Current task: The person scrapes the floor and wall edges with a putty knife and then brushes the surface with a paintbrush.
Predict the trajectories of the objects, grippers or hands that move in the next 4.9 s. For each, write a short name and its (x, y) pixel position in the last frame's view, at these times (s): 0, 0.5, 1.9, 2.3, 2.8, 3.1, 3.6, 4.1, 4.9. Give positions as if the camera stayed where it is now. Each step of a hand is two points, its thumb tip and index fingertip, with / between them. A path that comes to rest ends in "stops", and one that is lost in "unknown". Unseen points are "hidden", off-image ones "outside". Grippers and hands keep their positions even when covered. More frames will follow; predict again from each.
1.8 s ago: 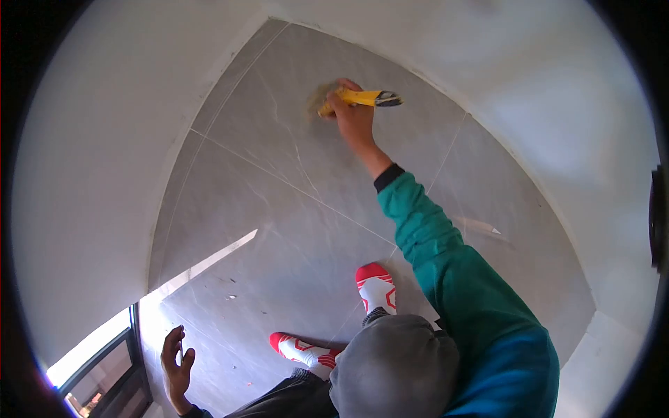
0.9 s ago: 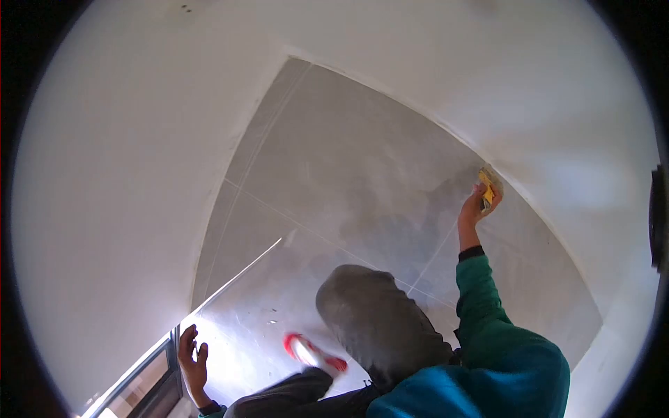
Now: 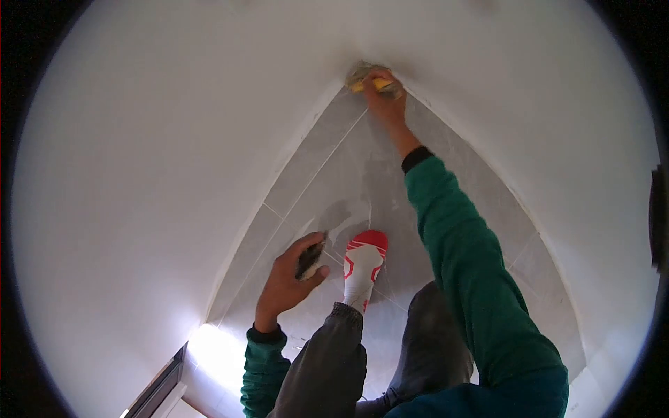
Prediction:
yellow-handled paintbrush: (373, 82) (357, 87) (322, 151) (365, 118) (391, 151) (526, 250) (538, 299) stops
wide metal putty knife: (310, 257) (302, 262) (278, 289) (270, 284) (302, 255) (317, 191) (348, 152) (352, 155) (345, 149)
left hand: (329, 272)/(323, 238) (319, 273)/(310, 241) (296, 297)/(285, 269) (282, 292)/(270, 265) (314, 265)/(309, 237) (319, 183)/(311, 183) (358, 145)/(342, 135) (361, 144)/(347, 132) (363, 147)/(346, 138)
right hand: (364, 78)/(364, 77) (363, 94)/(347, 79) (328, 157)/(329, 148) (356, 142)/(355, 120) (384, 159)/(393, 137) (522, 246)/(533, 235) (534, 297)/(547, 285) stops

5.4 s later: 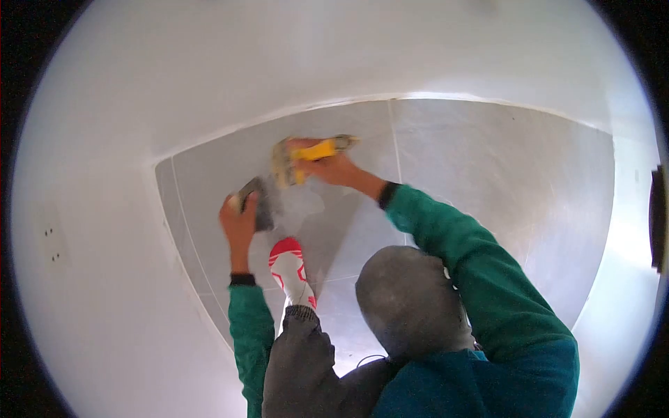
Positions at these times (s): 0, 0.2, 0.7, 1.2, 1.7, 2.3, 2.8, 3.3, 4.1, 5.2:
yellow-handled paintbrush: (307, 154) (399, 117) (398, 127) (407, 156) (543, 159) (510, 200) (467, 228) (529, 334) (503, 265) (518, 224)
wide metal putty knife: (254, 204) (239, 240) (253, 225) (289, 183) (269, 240) (424, 145) (516, 160) (520, 174) (514, 170) (527, 175)
left hand: (258, 195)/(247, 194) (232, 228)/(227, 236) (249, 217)/(238, 225) (284, 171)/(263, 176) (272, 223)/(241, 228) (438, 132)/(418, 120) (520, 158)/(515, 149) (530, 173)/(523, 168) (523, 169)/(517, 164) (533, 176)/(530, 169)
right hand: (305, 160)/(301, 137) (391, 120)/(394, 104) (404, 135)/(403, 118) (406, 160)/(409, 145) (543, 152)/(545, 152) (505, 197)/(508, 190) (467, 234)/(470, 227) (531, 332)/(524, 327) (496, 268)/(502, 267) (507, 239)/(510, 238)

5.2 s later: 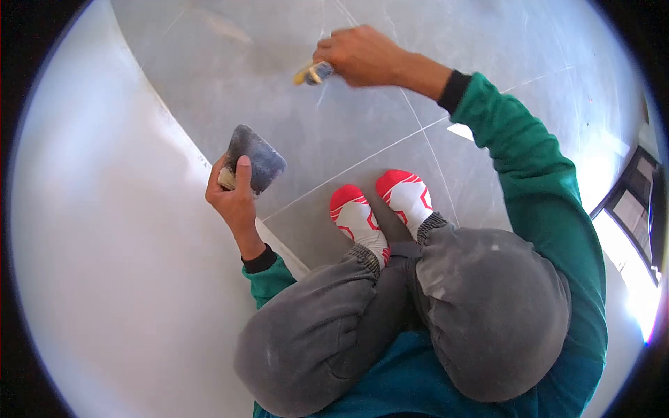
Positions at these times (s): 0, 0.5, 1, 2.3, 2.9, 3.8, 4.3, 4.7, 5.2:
yellow-handled paintbrush: (313, 73) outside (385, 22) (234, 122) (194, 125) (123, 30) outside (483, 201) (540, 183)
wide metal putty knife: (252, 162) (234, 205) (254, 215) (268, 237) (273, 248) (273, 253) (286, 237) (295, 219) (332, 166)
left hand: (244, 156)/(240, 153) (224, 205)/(226, 207) (247, 214)/(247, 215) (268, 238)/(265, 231) (272, 250)/(271, 244) (272, 255)/(271, 250) (285, 241)/(281, 237) (289, 218)/(286, 217) (323, 154)/(321, 158)
right hand: (347, 81)/(343, 74) outside (375, 33)/(373, 22) (244, 117)/(244, 106) (192, 133)/(190, 128) (119, 46)/(117, 29) (273, 11)/(273, 8) (472, 201)/(476, 192) (537, 181)/(535, 168)

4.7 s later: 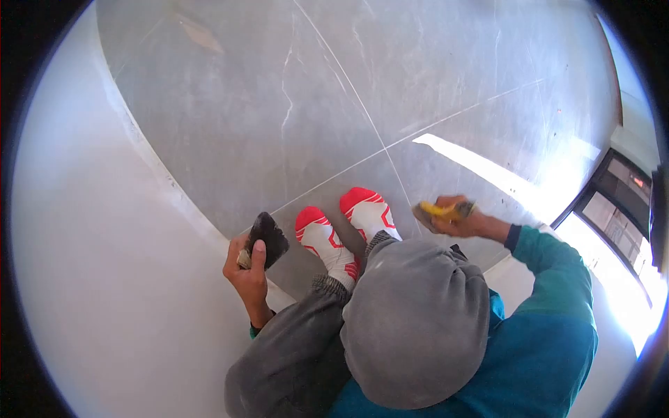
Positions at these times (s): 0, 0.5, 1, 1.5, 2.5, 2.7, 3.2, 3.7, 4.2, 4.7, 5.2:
yellow-handled paintbrush: (441, 213) (496, 192) (515, 163) (524, 255) (476, 171) (527, 171) (475, 269) (477, 282) (508, 127) (431, 33) (495, 286)
wide metal putty knife: (264, 241) (296, 192) (337, 190) (288, 262) (389, 128) (396, 111) (404, 114) (404, 129) (355, 103) (353, 137) outside
left hand: (259, 241)/(256, 239) (287, 181)/(286, 184) (333, 183)/(325, 180) (312, 245)/(289, 249) (403, 112)/(390, 107) (411, 104)/(399, 99) (420, 98)/(409, 93) (412, 127)/(404, 109) (351, 121)/(366, 102) (336, 158)/(365, 132) outside
right hand: (431, 213)/(435, 204) (493, 191)/(491, 178) (505, 164)/(505, 167) (515, 240)/(514, 240) (469, 188)/(471, 184) (518, 182)/(525, 175) (470, 262)/(466, 267) (471, 266)/(467, 272) (497, 124)/(499, 119) (418, 54)/(440, 33) (491, 279)/(503, 273)

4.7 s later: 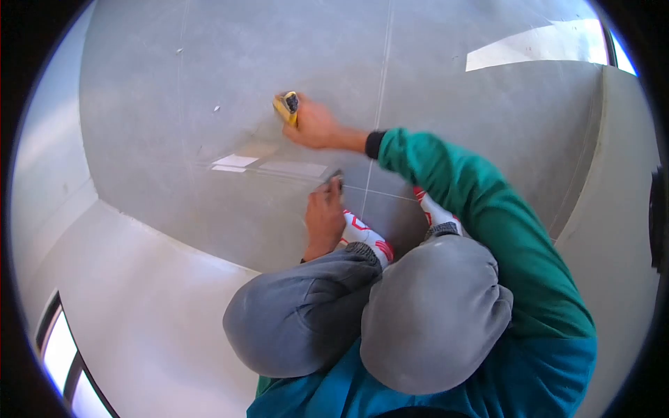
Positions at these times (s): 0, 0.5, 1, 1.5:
yellow-handled paintbrush: (287, 107) (560, 187) (344, 47) (384, 38)
wide metal putty knife: (332, 185) (214, 126) (214, 155) (240, 199)
left hand: (336, 202)/(335, 178) (225, 132)/(218, 123) (220, 160)/(206, 144) (245, 200)/(236, 187)
right hand: (298, 124)/(290, 96) (550, 181)/(561, 165) (346, 59)/(350, 38) (381, 54)/(392, 58)

